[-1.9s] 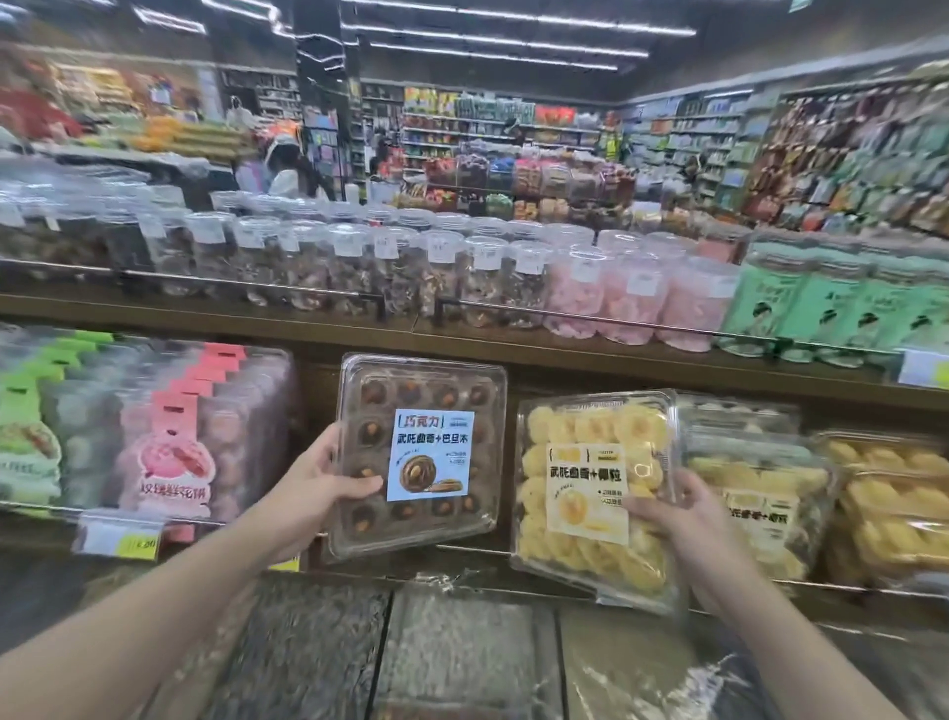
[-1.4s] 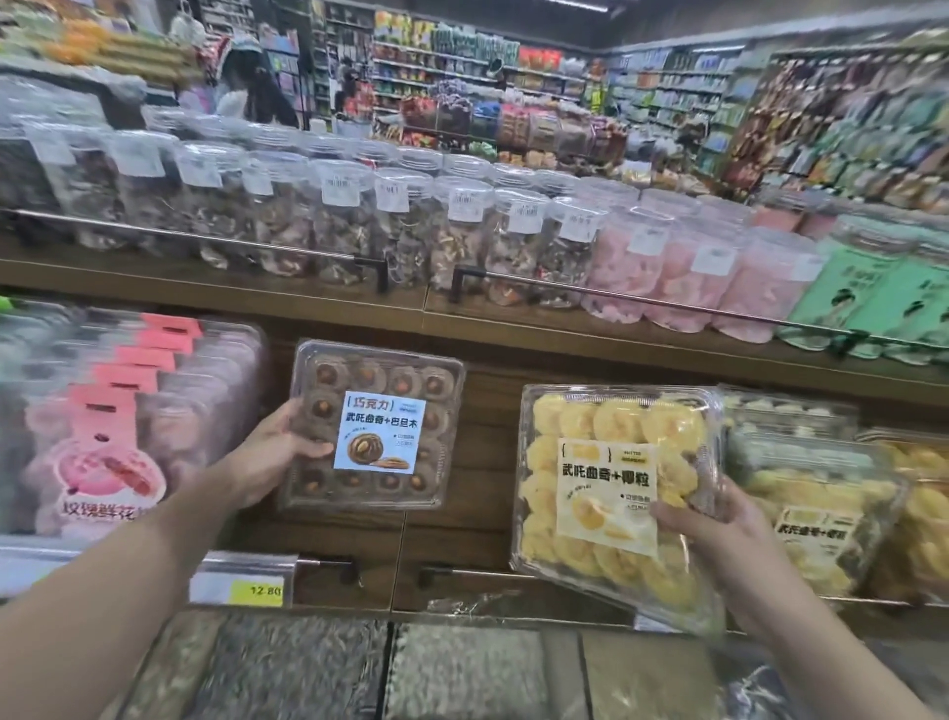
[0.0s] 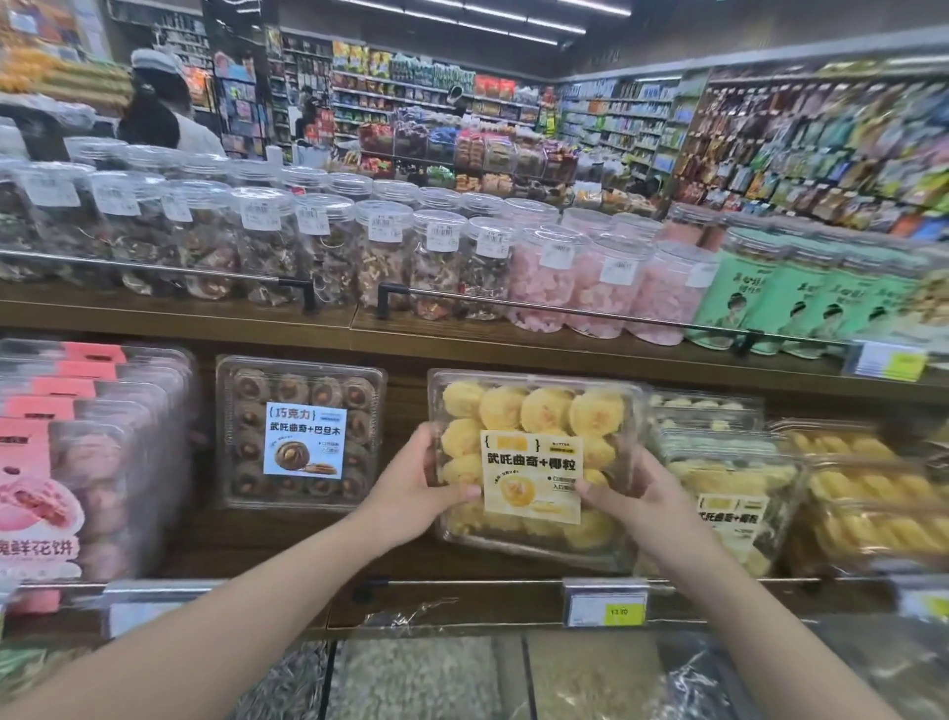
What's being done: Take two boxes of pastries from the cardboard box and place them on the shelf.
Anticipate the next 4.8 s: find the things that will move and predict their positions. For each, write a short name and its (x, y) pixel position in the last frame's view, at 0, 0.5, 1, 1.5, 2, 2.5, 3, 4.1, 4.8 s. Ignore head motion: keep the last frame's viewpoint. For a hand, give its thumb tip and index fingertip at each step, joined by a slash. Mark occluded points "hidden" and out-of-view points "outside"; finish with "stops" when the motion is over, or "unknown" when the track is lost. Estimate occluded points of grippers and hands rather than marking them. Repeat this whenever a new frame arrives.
clear box of yellow cookies: (537, 469) (494, 439) stops
left hand: (474, 494)/(464, 438) (450, 457)/(433, 420) (447, 484)/(423, 430) (518, 700)/(520, 622) unknown
right hand: (575, 489)/(587, 445) (527, 444)/(547, 433) (537, 468)/(568, 445) (712, 703)/(741, 652) unknown

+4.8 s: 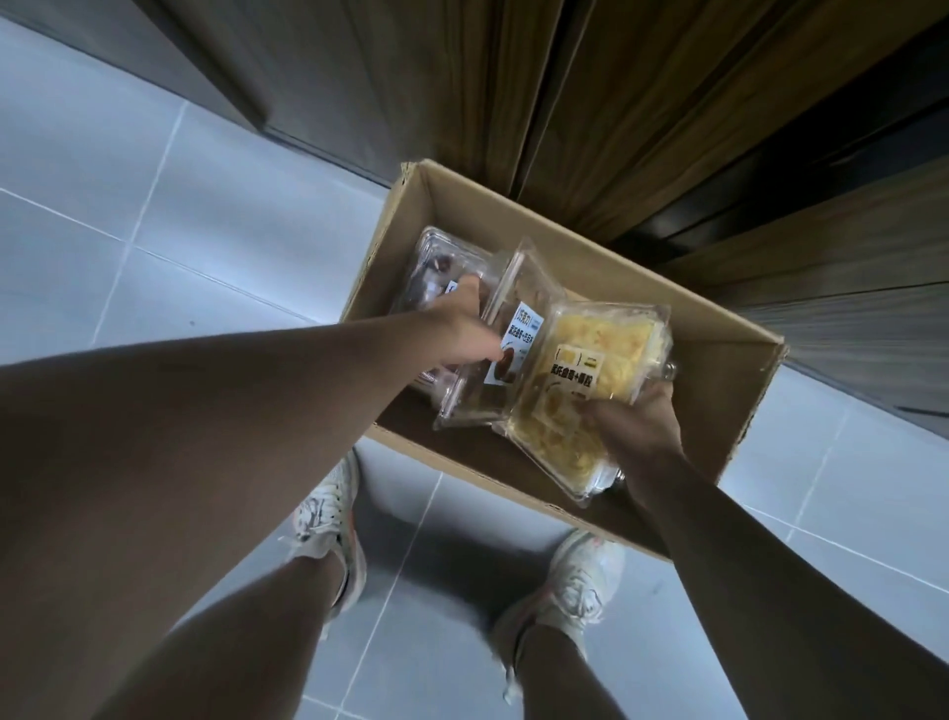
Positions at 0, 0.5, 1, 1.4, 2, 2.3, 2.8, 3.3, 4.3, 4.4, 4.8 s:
clear box of chocolate cookies, blue label: (501, 341) (488, 256) hidden hidden hidden hidden hidden hidden hidden hidden hidden
clear box of yellow cookies: (583, 393) (744, 375) hidden hidden hidden hidden hidden hidden hidden hidden hidden
left hand: (499, 359)/(486, 296) (474, 278)/(470, 149) unknown
right hand: (568, 408)/(608, 382) (785, 397)/(864, 341) unknown

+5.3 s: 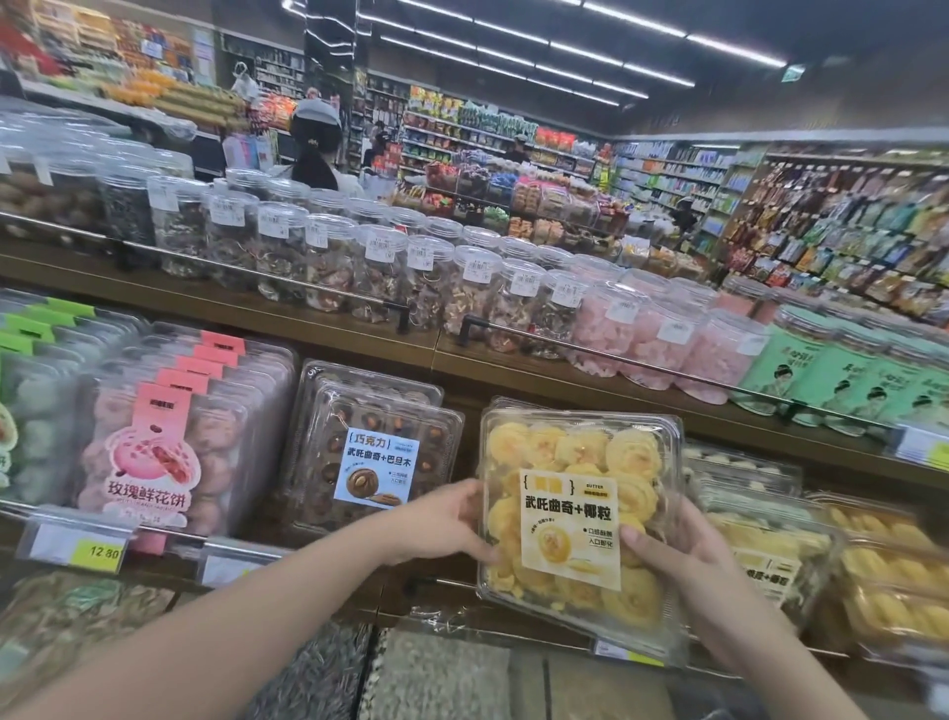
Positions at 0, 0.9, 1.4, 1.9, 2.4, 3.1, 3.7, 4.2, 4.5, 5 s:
clear box of yellow cookies: (580, 527) (529, 494) stops
left hand: (500, 557)/(501, 498) (486, 498)/(477, 478) (495, 494)/(473, 443) (508, 516)/(506, 468) (572, 651)/(563, 582) unknown
right hand: (623, 537)/(624, 493) (577, 514)/(595, 495) (570, 528)/(594, 509) (588, 537)/(610, 499) (689, 647)/(694, 578) unknown

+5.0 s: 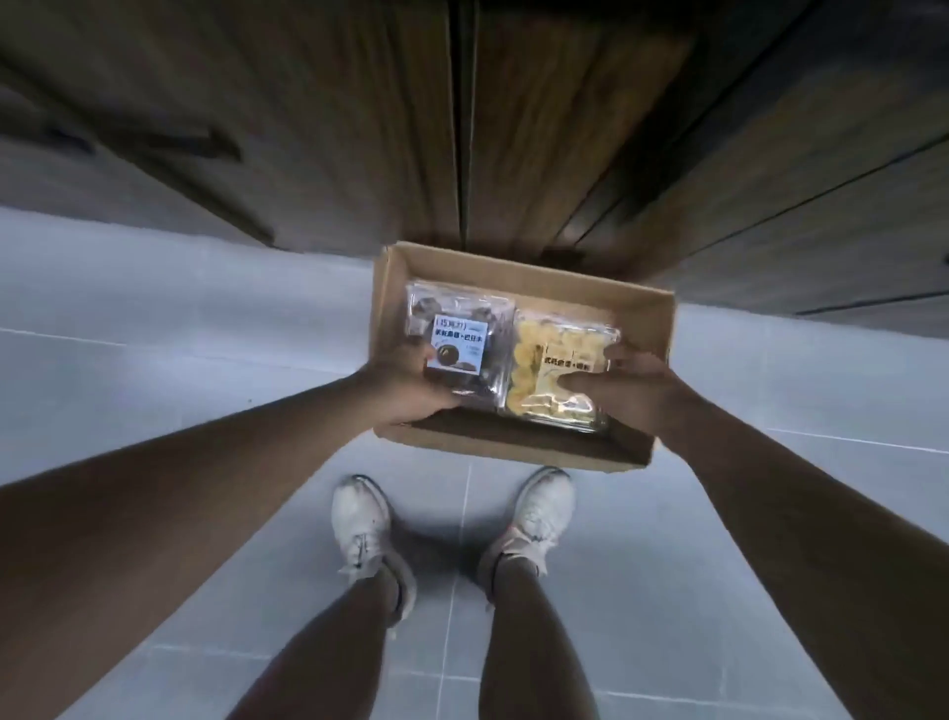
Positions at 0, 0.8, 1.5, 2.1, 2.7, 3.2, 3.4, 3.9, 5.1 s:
clear box of chocolate cookies, blue label: (458, 344) (459, 346) (489, 358) hidden hidden hidden hidden hidden hidden
left hand: (466, 397)/(449, 362) (443, 358)/(418, 339) (485, 373)/(466, 324) unknown
right hand: (556, 386)/(586, 374) (565, 376)/(601, 386) (546, 380)/(572, 359) unknown

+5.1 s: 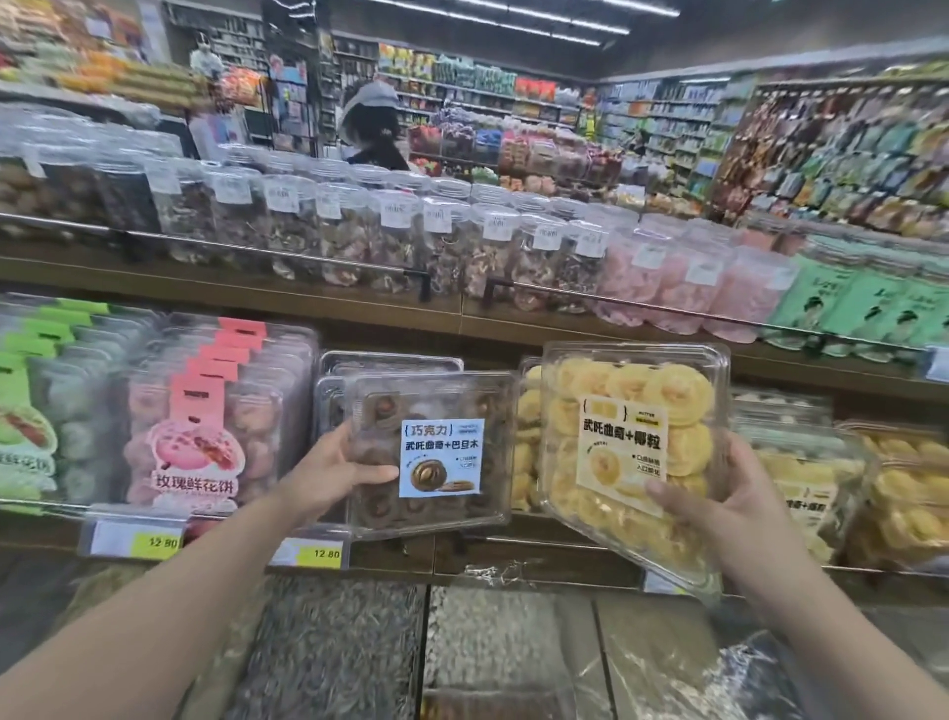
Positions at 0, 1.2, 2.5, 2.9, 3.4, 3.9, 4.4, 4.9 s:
clear box of chocolate cookies, blue label: (432, 454) (410, 457) (401, 452) (401, 452) (401, 452) (401, 452) hidden hidden
clear box of yellow cookies: (632, 457) (629, 458) (571, 467) (569, 474) (583, 465) (583, 465) (583, 465) hidden
left hand: (391, 480)/(391, 435) (390, 443)/(372, 379) (525, 490)/(506, 454) (516, 489)/(495, 430) (513, 536)/(508, 484) outside/(675, 679) unknown
right hand: (647, 491)/(676, 437) (654, 501)/(685, 439) (599, 483)/(629, 469) (608, 494)/(641, 468) (637, 519)/(661, 485) outside unknown

